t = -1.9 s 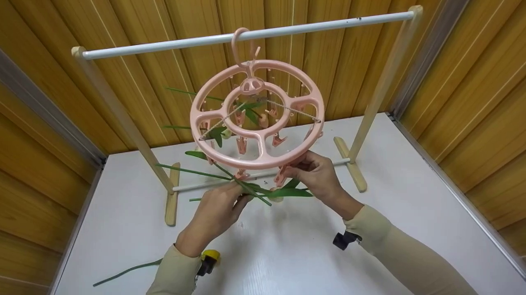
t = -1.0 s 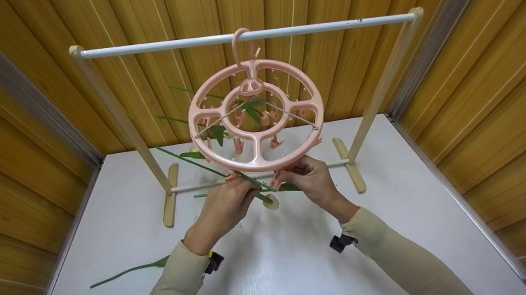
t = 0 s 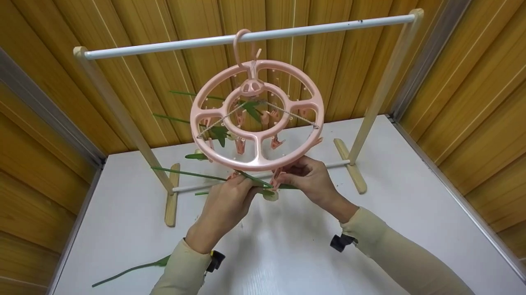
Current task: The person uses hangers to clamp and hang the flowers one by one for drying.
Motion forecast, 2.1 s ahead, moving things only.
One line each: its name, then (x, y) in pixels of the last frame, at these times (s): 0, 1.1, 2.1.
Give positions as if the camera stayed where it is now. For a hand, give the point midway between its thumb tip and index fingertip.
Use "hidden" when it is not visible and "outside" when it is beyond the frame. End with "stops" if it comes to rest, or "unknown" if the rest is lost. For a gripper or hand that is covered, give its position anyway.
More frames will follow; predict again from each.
right hand: (282, 175) (281, 174) (311, 156)

